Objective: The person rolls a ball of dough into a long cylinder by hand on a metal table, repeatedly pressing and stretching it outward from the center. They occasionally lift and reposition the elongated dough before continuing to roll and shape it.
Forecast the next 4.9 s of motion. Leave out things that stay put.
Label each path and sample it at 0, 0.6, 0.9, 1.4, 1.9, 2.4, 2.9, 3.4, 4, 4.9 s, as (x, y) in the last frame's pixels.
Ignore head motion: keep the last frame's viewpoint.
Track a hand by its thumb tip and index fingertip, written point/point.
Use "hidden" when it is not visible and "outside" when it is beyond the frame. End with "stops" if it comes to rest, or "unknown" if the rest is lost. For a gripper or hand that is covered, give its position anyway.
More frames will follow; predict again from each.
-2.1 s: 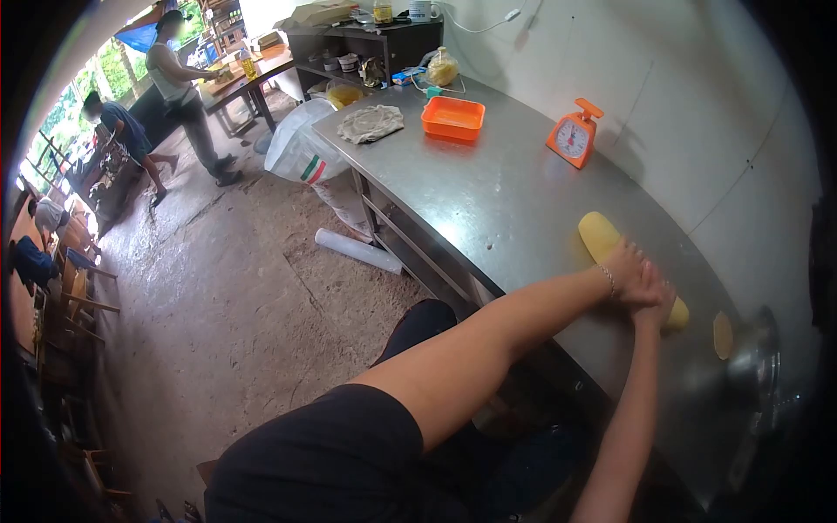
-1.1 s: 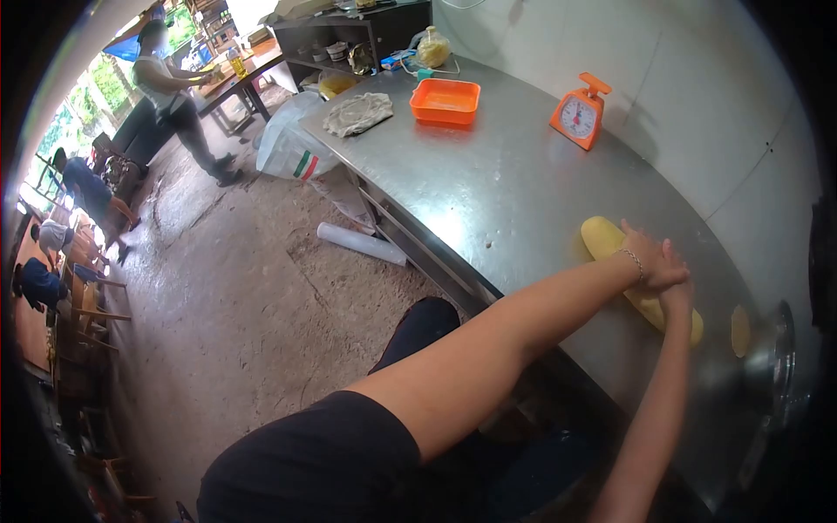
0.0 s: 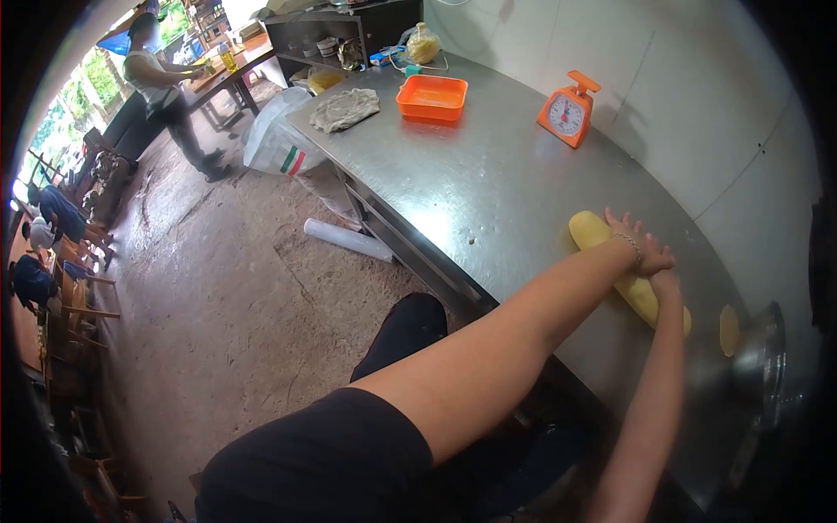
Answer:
yellow dough log: (630, 272) (622, 292) (617, 298) (609, 312) (610, 325) (624, 293) (640, 261) (641, 257) (625, 290) (627, 303)
left hand: (669, 266)/(650, 244) (660, 309)/(635, 286) (650, 337)/(634, 284) (622, 388)/(635, 306) (590, 422)/(615, 340) (646, 324)/(650, 267) (673, 237)/(660, 218) (675, 235)/(660, 212) (657, 310)/(640, 268) (626, 309)/(633, 252)

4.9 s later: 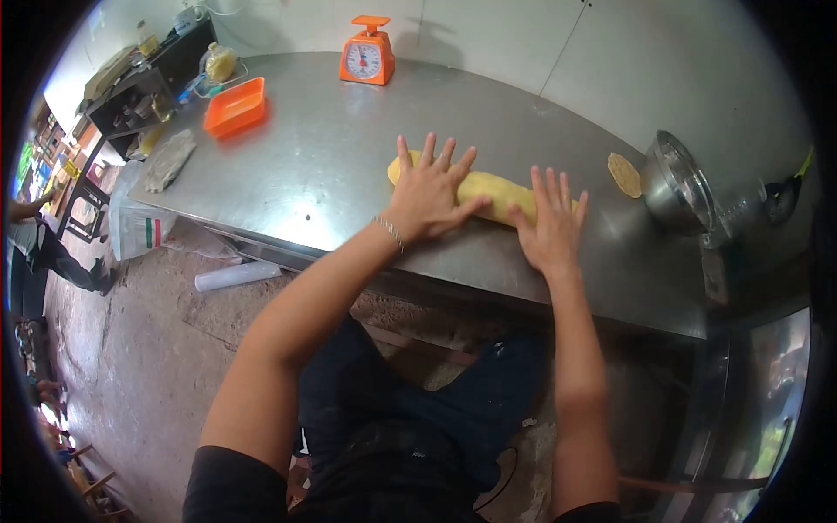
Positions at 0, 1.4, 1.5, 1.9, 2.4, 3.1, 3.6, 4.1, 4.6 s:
yellow dough log: (487, 195) (490, 169) (489, 176) (494, 212) (496, 220) (497, 154) (503, 144) (500, 162) (490, 187)
left hand: (487, 201)/(469, 147) (494, 140)/(474, 129) (492, 150)/(474, 139) (485, 228)/(472, 169) (507, 315)/(506, 231) (528, 122)/(505, 102) (524, 111)/(506, 99) (527, 143)/(504, 128) (531, 217)/(501, 157)
right hand: (508, 205)/(537, 168) (520, 139)/(528, 146) (522, 149)/(529, 156) (516, 244)/(551, 206) (456, 275)/(494, 212) (478, 120)/(498, 100) (484, 108)/(495, 112) (495, 141)/(501, 127) (499, 184)/(515, 162)

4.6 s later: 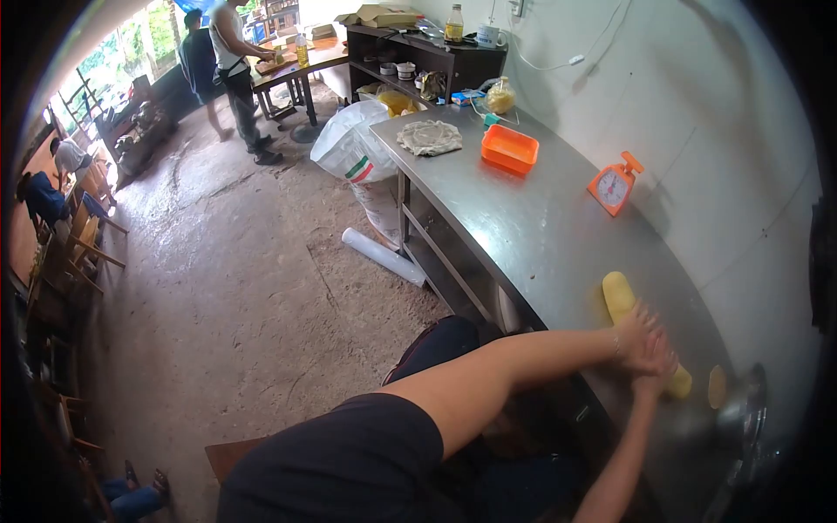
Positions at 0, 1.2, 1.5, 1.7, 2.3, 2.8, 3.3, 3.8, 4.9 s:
yellow dough log: (641, 340) (655, 325) (659, 316) (661, 310) (663, 317) (658, 321) (647, 343) (638, 353) (635, 353)
left hand: (656, 375)/(659, 323) (681, 335)/(679, 300) (674, 277)/(670, 269) (657, 286)/(657, 276) (682, 278)/(664, 266) (682, 326)/(670, 304) (641, 403)/(656, 344) (670, 346)/(660, 320) (644, 358)/(649, 320)
right hand: (647, 341)/(663, 332) (663, 331)/(679, 311) (665, 311)/(679, 297) (664, 303)/(677, 291) (664, 301)/(675, 292) (661, 322)/(672, 315) (633, 365)/(662, 353) (651, 324)/(660, 324) (647, 332)/(648, 340)

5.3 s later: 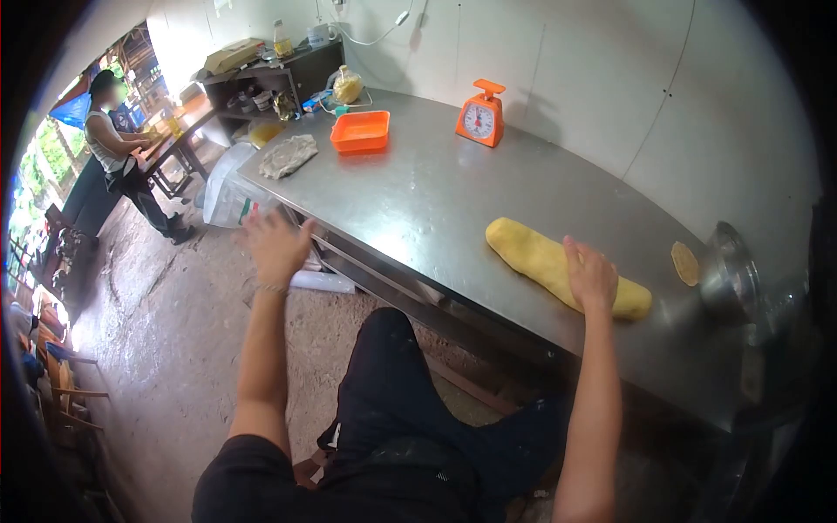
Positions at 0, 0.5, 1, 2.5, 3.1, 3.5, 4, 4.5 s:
yellow dough log: (566, 271) (564, 269) (565, 271) (565, 288) (551, 311) (562, 287) (564, 274) (576, 247)
left hand: (320, 228)/(285, 212) (416, 358)/(399, 321) (434, 355)/(423, 331) (576, 268)/(555, 254) (551, 331)/(545, 289) (574, 277)/(549, 263) (572, 350)/(580, 283) (597, 275)/(595, 223)
right hand: (566, 240)/(578, 248) (568, 242)/(579, 249) (569, 242)/(581, 250) (609, 283)/(618, 283) (586, 340)/(614, 319) (604, 294)/(614, 290) (551, 306)/(582, 268) (565, 238)/(587, 210)

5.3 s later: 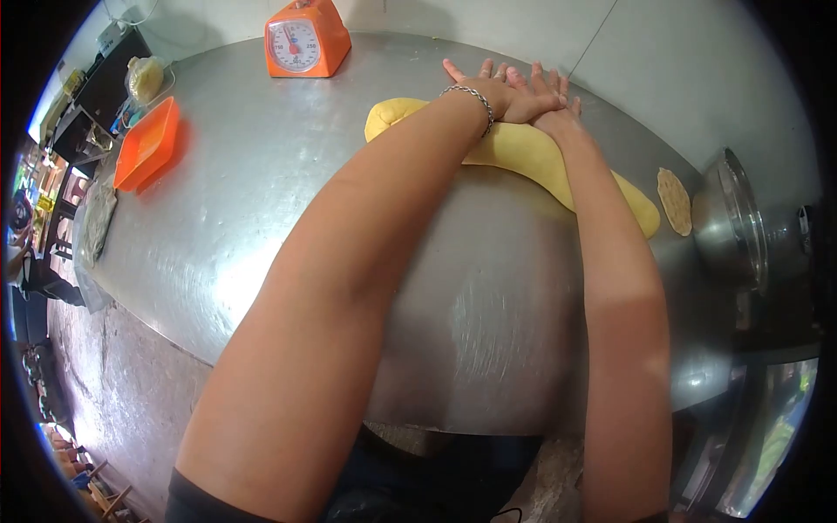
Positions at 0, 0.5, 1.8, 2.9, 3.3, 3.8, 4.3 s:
yellow dough log: (521, 148) (514, 194) (515, 232) (511, 226) (506, 328) (507, 352) (511, 198)
left hand: (566, 106)/(527, 82) (574, 177)/(533, 137) (577, 238)/(532, 156) (573, 216)/(525, 163) (545, 402)/(528, 283) (466, 402)/(462, 322) (522, 182)/(480, 145)
right hand: (501, 78)/(534, 64) (491, 150)/(519, 127) (497, 178)/(540, 138) (499, 167)/(525, 154) (490, 333)/(534, 272) (546, 372)/(604, 319) (570, 164)/(573, 163)

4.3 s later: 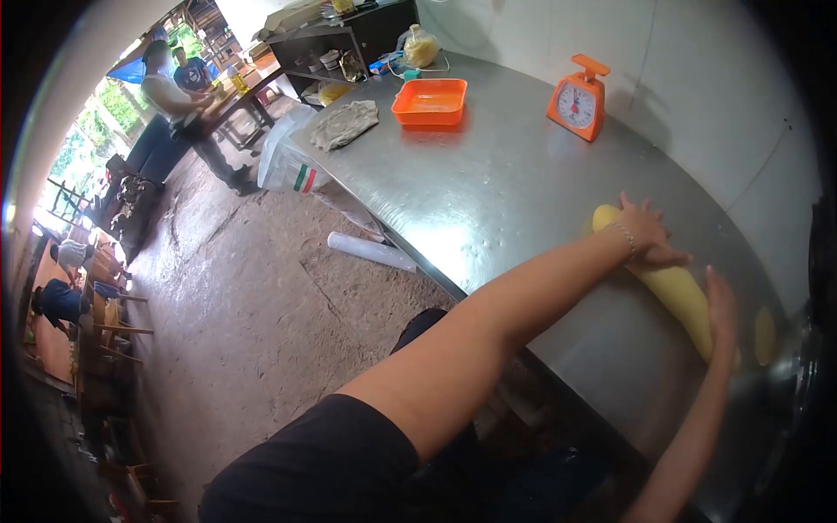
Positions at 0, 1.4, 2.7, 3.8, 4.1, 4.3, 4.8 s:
yellow dough log: (670, 280) (656, 339) (671, 269) (662, 322) (648, 367) (645, 390) (668, 334)
left hand: (685, 265)/(666, 236) (614, 348)/(630, 268) (721, 253)/(696, 225) (688, 343)/(672, 305) (634, 435)/(665, 353) (588, 481)/(640, 395) (658, 394)/(681, 311)
right hand: (710, 272)/(711, 275) (680, 373)/(711, 358) (684, 213)/(710, 214) (665, 293)/(669, 299) (627, 371)/(664, 352) (587, 422)/(654, 392) (642, 338)/(688, 307)

